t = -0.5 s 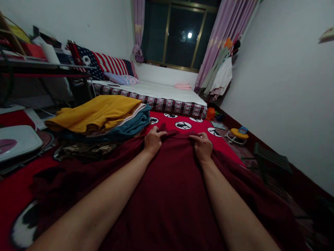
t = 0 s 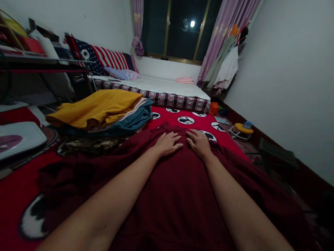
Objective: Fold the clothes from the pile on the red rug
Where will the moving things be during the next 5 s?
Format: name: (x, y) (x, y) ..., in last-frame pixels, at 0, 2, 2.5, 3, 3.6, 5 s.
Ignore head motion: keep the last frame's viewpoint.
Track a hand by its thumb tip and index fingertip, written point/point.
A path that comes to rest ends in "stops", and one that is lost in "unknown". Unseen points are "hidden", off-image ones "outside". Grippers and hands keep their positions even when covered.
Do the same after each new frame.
maroon long-sleeved sweatshirt: (176, 185) (181, 190) outside (203, 204) (212, 226) (198, 193)
left hand: (181, 142)/(181, 134) (43, 189)/(44, 183) (198, 178)/(231, 133) (97, 243)/(102, 202) outside (168, 175)/(173, 174)
right hand: (190, 137)/(188, 131) (175, 177)/(166, 173) (146, 215)/(137, 210) (170, 182)/(164, 167) (207, 157)/(200, 150) (205, 132)/(203, 131)

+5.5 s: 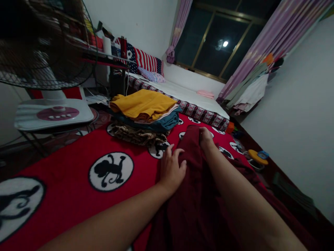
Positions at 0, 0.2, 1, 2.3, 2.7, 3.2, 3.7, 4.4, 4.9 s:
maroon long-sleeved sweatshirt: (201, 192) (201, 193) (203, 192) (221, 203) (234, 209) (240, 211) (242, 215) (244, 220) (242, 221)
left hand: (183, 161)/(185, 152) (178, 157)/(180, 150) (174, 161)/(181, 161) (174, 156)/(178, 154) (173, 155)/(178, 154) (185, 173)/(186, 161) (187, 168)/(189, 154) (183, 162)/(185, 155) (182, 160)/(188, 137)
right hand: (193, 127)/(190, 130) (194, 129)/(193, 133) (204, 141)/(202, 140) (207, 190)/(192, 176) (192, 205)/(183, 201) (193, 175)/(193, 159) (193, 179)/(196, 167) (193, 181)/(195, 165) (187, 195)/(182, 172)

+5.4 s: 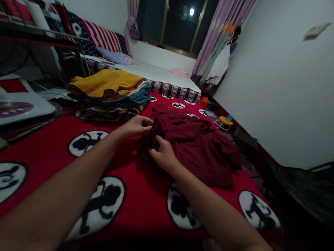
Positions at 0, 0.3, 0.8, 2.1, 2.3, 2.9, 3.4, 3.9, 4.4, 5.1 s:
maroon long-sleeved sweatshirt: (192, 145) (190, 144) (189, 147) (188, 151) (189, 150) (185, 151) (181, 149) (181, 148) (181, 147) (188, 150)
left hand: (157, 130)/(157, 128) (160, 141)/(161, 139) (156, 156)/(159, 154) unknown
right hand: (151, 148)/(148, 144) (149, 167)/(144, 160) (178, 134)/(177, 131) (202, 119)/(204, 118) (204, 117)/(203, 115) (182, 114)/(181, 114) (159, 106)/(160, 99) (162, 104)/(162, 104) (156, 115)/(156, 109) (207, 129)/(208, 130)

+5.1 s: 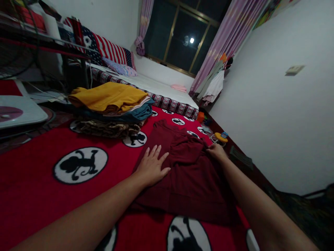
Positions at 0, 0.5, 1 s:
left hand: (170, 168)/(168, 153) (169, 168)/(168, 153) (168, 157)/(166, 146)

